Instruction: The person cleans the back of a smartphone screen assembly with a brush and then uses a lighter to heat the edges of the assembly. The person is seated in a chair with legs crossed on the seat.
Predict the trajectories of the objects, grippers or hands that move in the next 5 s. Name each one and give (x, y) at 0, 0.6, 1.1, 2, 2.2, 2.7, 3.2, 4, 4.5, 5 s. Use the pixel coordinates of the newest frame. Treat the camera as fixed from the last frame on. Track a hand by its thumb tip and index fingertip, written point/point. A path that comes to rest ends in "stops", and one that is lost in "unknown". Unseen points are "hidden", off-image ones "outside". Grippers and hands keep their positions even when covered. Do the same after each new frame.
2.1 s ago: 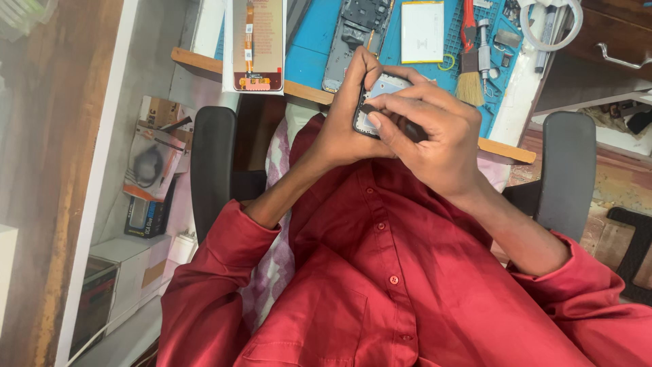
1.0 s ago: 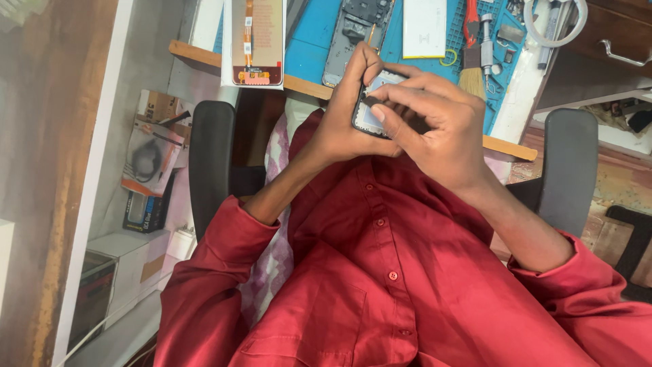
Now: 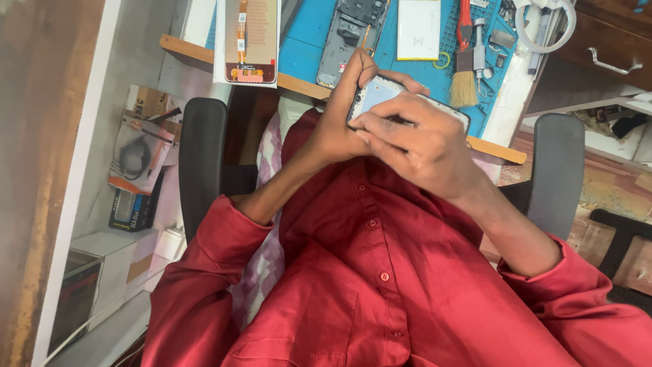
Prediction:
smartphone screen frame with silver plate: (407, 114) (410, 119) (412, 122) (401, 136) (402, 137) (398, 135) (395, 130) (369, 98) (394, 129) (391, 130)
small dark scraper blade: (354, 126) (370, 113) (368, 121) (414, 66) (413, 67) (407, 69) (400, 69) (343, 153) (409, 61) (399, 66)
left hand: (398, 140)/(367, 83) (401, 148)/(371, 84) (406, 153)/(376, 88) (377, 87)/(417, 47) (379, 86)/(416, 50) (374, 81)/(418, 55) (370, 72)/(419, 56) (335, 46)/(375, 20) (376, 75)/(410, 52) (372, 72)/(407, 56)
right hand: (369, 139)/(360, 125) (377, 116)/(377, 105) (374, 126)/(374, 111) (414, 77)/(428, 62) (414, 78)/(426, 59) (409, 79)/(419, 63) (405, 80)/(411, 65) (357, 158)/(351, 146) (412, 69)/(418, 50) (402, 74)/(407, 62)

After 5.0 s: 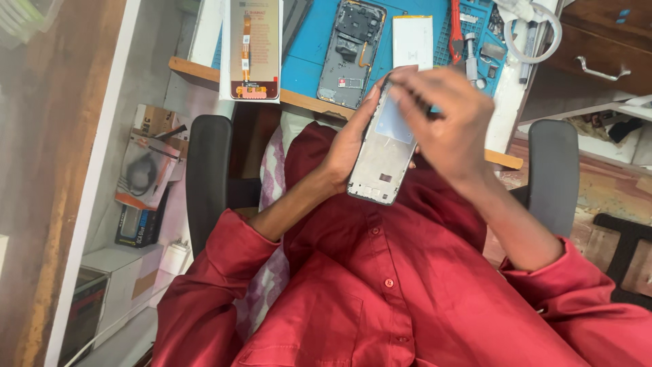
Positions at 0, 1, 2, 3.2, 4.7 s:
smartphone screen frame with silver plate: (387, 141) (389, 146) (390, 149) (381, 131) (371, 123)
small dark scraper blade: (392, 82) (400, 83) (401, 87) (359, 134) (343, 165)
left hand: (368, 87)/(400, 72) (370, 96)/(401, 83) (373, 98)/(410, 95) (360, 87)/(399, 65) (348, 83)/(377, 64)
right hand: (395, 89)/(399, 78) (403, 91)/(409, 75) (404, 95)/(409, 79) (362, 142)/(366, 131) (352, 169)/(344, 158)

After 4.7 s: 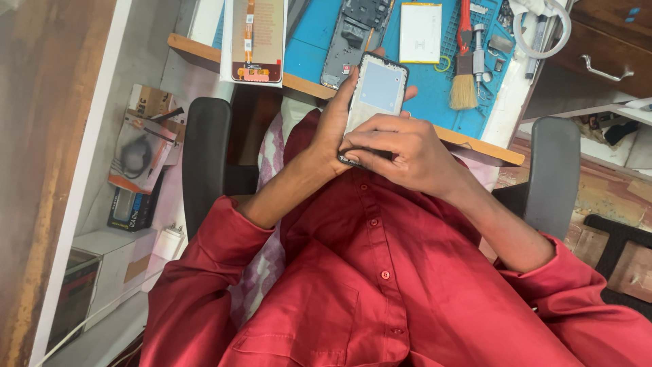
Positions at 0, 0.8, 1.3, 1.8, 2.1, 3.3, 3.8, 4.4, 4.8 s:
smartphone screen frame with silver plate: (373, 111) (375, 113) (391, 130) (390, 129) (381, 104) (397, 128) (398, 128) (383, 107) (389, 122)
small dark scraper blade: (344, 152) (346, 158) (405, 70) (407, 68) (345, 152) (415, 65) (415, 65) (346, 156) hidden
left hand: (352, 68)/(382, 50) (352, 68)/(384, 52) (375, 80)/(418, 90) (377, 78)/(423, 95) (359, 63)/(410, 62) (382, 84)/(426, 96) (381, 86)/(422, 100) (363, 67)/(411, 63) (377, 77)/(401, 45)
right hand: (353, 156)/(346, 144) (368, 158)/(348, 157) (407, 78)/(411, 61) (411, 78)/(415, 63) (355, 155)/(351, 144) (419, 70)/(425, 63) (417, 71)/(423, 59) (352, 163)/(349, 151) (422, 85)/(416, 81)

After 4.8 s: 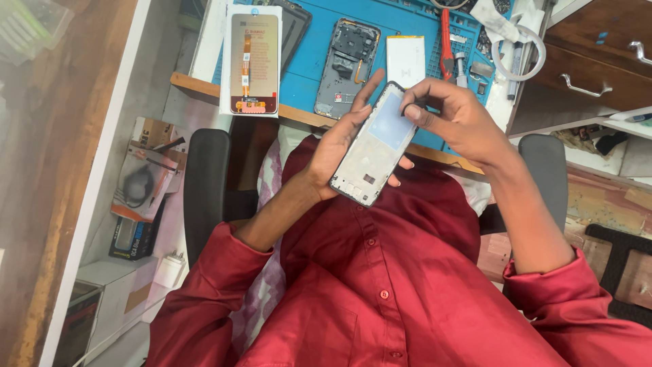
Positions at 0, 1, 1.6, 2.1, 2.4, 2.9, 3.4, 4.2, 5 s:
smartphone screen frame with silver plate: (378, 145) (385, 100) (411, 133) (408, 132) (406, 131) (406, 134) (405, 141) (410, 151) (401, 144)
small dark scraper blade: hidden hidden (368, 122) (369, 118) (370, 120) (369, 119) (367, 124) (365, 133) (357, 146)
left hand: (364, 104)/(385, 74) (399, 139)/(362, 79) (406, 161)/(390, 106) (408, 161)/(390, 106) (405, 161)/(390, 103) (407, 162)/(390, 107) (399, 170)/(388, 121) (404, 185)/(390, 131) (396, 175)/(388, 118)
right hand: (406, 111)/(401, 107) (438, 76)/(432, 73) (377, 129)/(382, 116) (377, 127)/(384, 112) (377, 130)/(384, 114) (376, 127)/(383, 114) (372, 131)/(373, 116) (371, 140)/(370, 124) (363, 151)/(362, 137)

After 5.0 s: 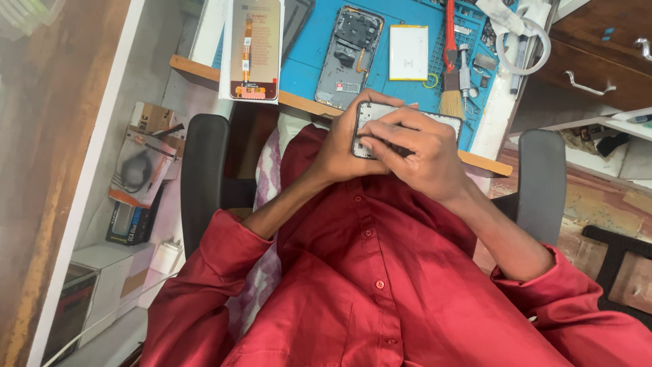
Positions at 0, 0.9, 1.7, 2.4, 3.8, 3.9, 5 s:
small dark scraper blade: (362, 136) (365, 127) (383, 114) (379, 122) (369, 140) (371, 138) (380, 111)
left hand: (400, 167)/(394, 109) (403, 169)/(390, 114) (408, 176)/(392, 118) (409, 176)/(397, 119) (408, 177)/(394, 128) (409, 178)/(395, 127) (411, 174)/(394, 119)
right hand: (367, 141)/(367, 127) (371, 133)/(375, 119) (388, 122)/(394, 106) (385, 127)/(390, 111) (378, 144)/(380, 131) (379, 139)/(380, 126) (384, 119)/(392, 106)

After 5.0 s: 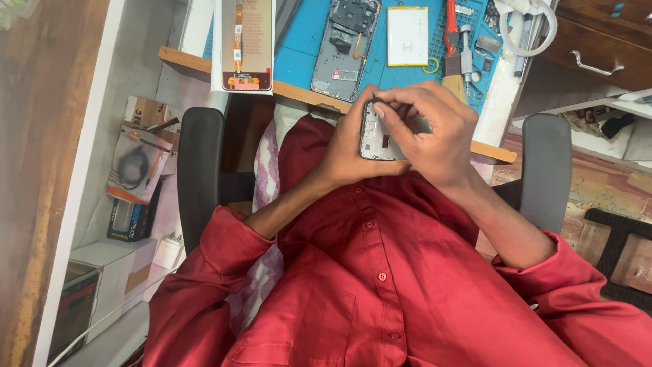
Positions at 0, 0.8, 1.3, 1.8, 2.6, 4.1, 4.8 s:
smartphone screen frame with silver plate: (410, 133) (410, 133) (406, 130) (405, 129) (401, 138) (394, 150) (394, 150)
small dark scraper blade: (376, 100) (361, 128) (354, 150) (356, 138) (367, 136) (394, 91) (395, 90)
left hand: (410, 163)/(391, 107) (403, 163)/(377, 72) (396, 158)/(380, 101) (401, 160)/(383, 98) (400, 175)/(389, 108) (363, 98)/(406, 81) (364, 100)/(406, 81)
right hand: (380, 107)/(388, 94) (368, 135)/(368, 121) (365, 154)/(359, 144) (364, 143)/(363, 129) (375, 137)/(373, 123) (400, 96)/(407, 86) (401, 96)/(407, 87)

